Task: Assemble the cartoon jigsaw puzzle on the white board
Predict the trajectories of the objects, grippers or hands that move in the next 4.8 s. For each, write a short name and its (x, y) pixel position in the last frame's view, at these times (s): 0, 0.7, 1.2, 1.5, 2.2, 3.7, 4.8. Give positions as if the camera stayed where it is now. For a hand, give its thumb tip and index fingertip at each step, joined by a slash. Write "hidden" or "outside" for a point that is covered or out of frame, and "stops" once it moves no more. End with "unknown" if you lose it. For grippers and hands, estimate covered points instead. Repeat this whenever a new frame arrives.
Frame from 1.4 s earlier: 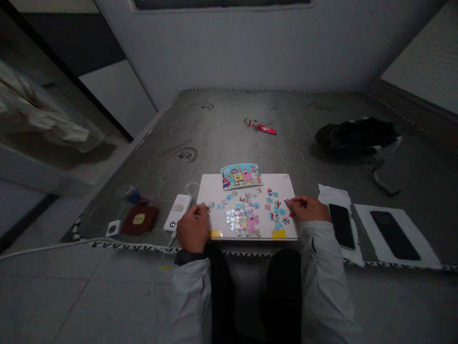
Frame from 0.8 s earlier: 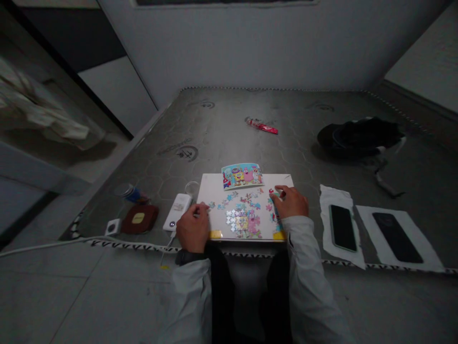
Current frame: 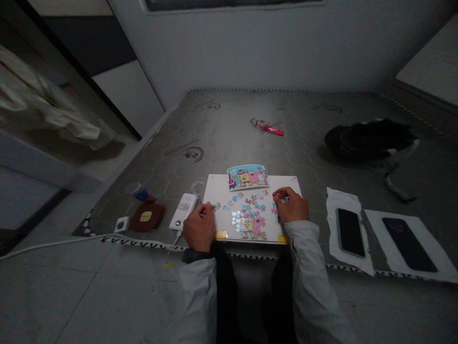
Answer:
purple and pink puzzle piece: (276, 195) (281, 195) (257, 203) (242, 212) (234, 211) (225, 220) (222, 221)
left hand: (209, 204)/(212, 208) (212, 202)/(216, 207) (222, 205)/(224, 209) (233, 211)/(233, 210) (233, 214)/(232, 212) (223, 221)/(222, 220) (223, 220)/(220, 221)
right hand: (277, 198)/(276, 194) (281, 195)/(283, 191) (259, 202)/(259, 200) (245, 210)/(243, 209) (240, 212)/(237, 208) (294, 200)/(292, 198) (288, 209)/(287, 206)

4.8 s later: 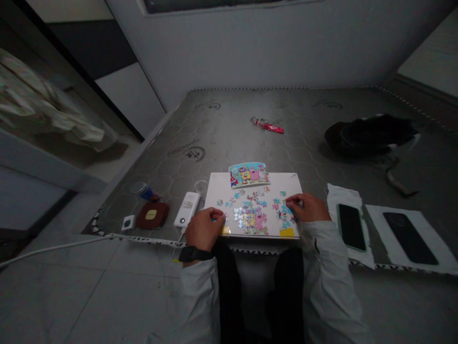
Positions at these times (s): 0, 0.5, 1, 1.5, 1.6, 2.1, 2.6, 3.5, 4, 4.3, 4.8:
light blue puzzle piece: (280, 218) (280, 218) (279, 217) (274, 218) (272, 217) (247, 204) (241, 204) (246, 202) (246, 206) (241, 205) hidden
left hand: (225, 215)/(222, 217) (225, 209)/(225, 208) (232, 206)/(233, 205) (234, 207)/(234, 205) (234, 207)/(234, 205) (244, 207)/(242, 204) (237, 202)/(238, 206) (243, 207)/(240, 199) (239, 207)/(240, 205) (235, 202)/(238, 202) (229, 204)/(230, 202)
right hand: (288, 204)/(287, 202) (279, 218)/(280, 210) (280, 217)/(282, 213) (277, 219)/(279, 217) (275, 218)/(279, 217) (248, 204)/(251, 203) (244, 209)/(245, 206) (249, 206)/(248, 206) (249, 208)/(248, 210) (245, 209)/(243, 210) (252, 205)/(250, 204)

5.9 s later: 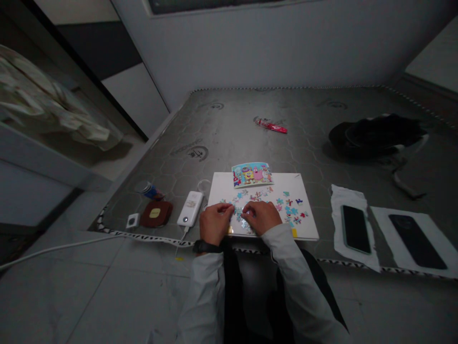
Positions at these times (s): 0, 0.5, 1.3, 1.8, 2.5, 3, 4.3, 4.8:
left hand: (232, 207)/(231, 206) (232, 208)/(232, 208) (221, 207)/(220, 207) (226, 215)/(222, 212) (230, 221)/(230, 217) (232, 220)/(232, 219) (232, 223)/(228, 223) (231, 223)/(228, 223)
right hand: (243, 215)/(245, 214) (242, 215)/(244, 214) (261, 203)/(261, 204) (279, 201)/(279, 203) (269, 204)/(271, 205) (268, 204)/(269, 206) (300, 222)/(301, 216) (300, 222)/(300, 218)

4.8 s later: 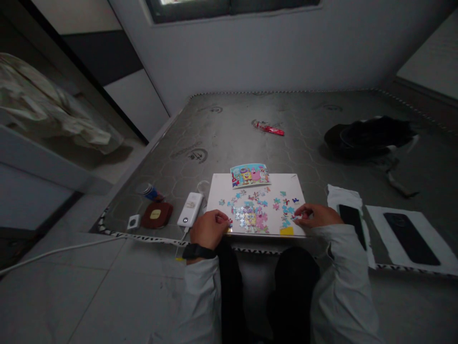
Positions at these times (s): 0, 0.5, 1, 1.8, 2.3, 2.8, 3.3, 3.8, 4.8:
purple and pink puzzle piece: (230, 222) (230, 218) (229, 212) (228, 209) (227, 215) (229, 218) stops
left hand: (230, 222)/(227, 222) (228, 219)/(226, 219) (225, 213)/(225, 213) (226, 209)/(224, 208) (225, 216)/(224, 214) (225, 218)/(225, 216) stops
right hand: (296, 220)/(296, 216) (296, 220)/(297, 216) (296, 220)/(297, 216) (296, 220)/(297, 216) (297, 220)/(298, 216) (297, 220)/(297, 216) (295, 217)/(298, 215) (296, 216)/(298, 214) (302, 211)/(304, 210)

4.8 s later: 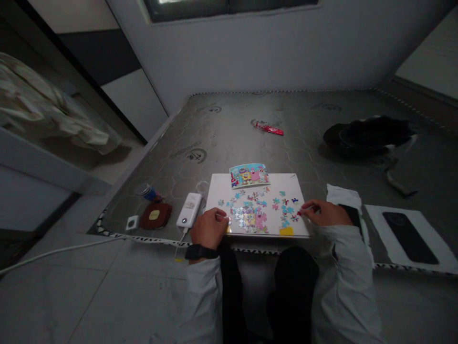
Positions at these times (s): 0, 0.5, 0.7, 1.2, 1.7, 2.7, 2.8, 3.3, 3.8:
left hand: (227, 219)/(226, 218) (224, 210)/(222, 213) (224, 209)/(222, 212) (223, 208)/(222, 211) (225, 209)/(224, 210) (224, 203)/(222, 204) stops

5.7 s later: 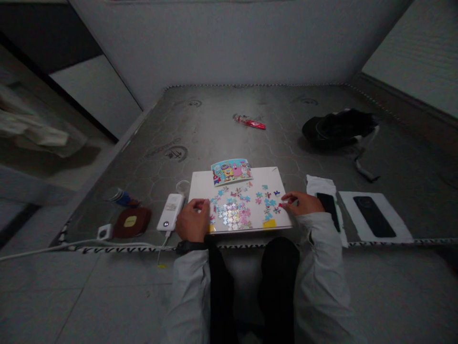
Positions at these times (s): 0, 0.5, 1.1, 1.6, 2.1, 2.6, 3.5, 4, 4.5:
red and white puzzle piece: (281, 205) (282, 208) (283, 207) (230, 205) (224, 208) (213, 218) (216, 220) (216, 218) (215, 224)
left hand: (207, 201)/(205, 203) (206, 202)/(204, 204) (205, 202)/(204, 204) (220, 203)/(221, 203) (224, 209)/(224, 208) (213, 218)/(211, 220) (215, 219)/(214, 220) (217, 217)/(217, 218) (216, 223)/(214, 226)
right hand: (283, 204)/(283, 200) (282, 207)/(284, 205) (284, 208)/(286, 205) (232, 209)/(229, 205) (225, 212)/(226, 207) (231, 209)/(229, 207) (219, 222)/(220, 222) (219, 220)/(221, 221) (227, 214)/(227, 215)

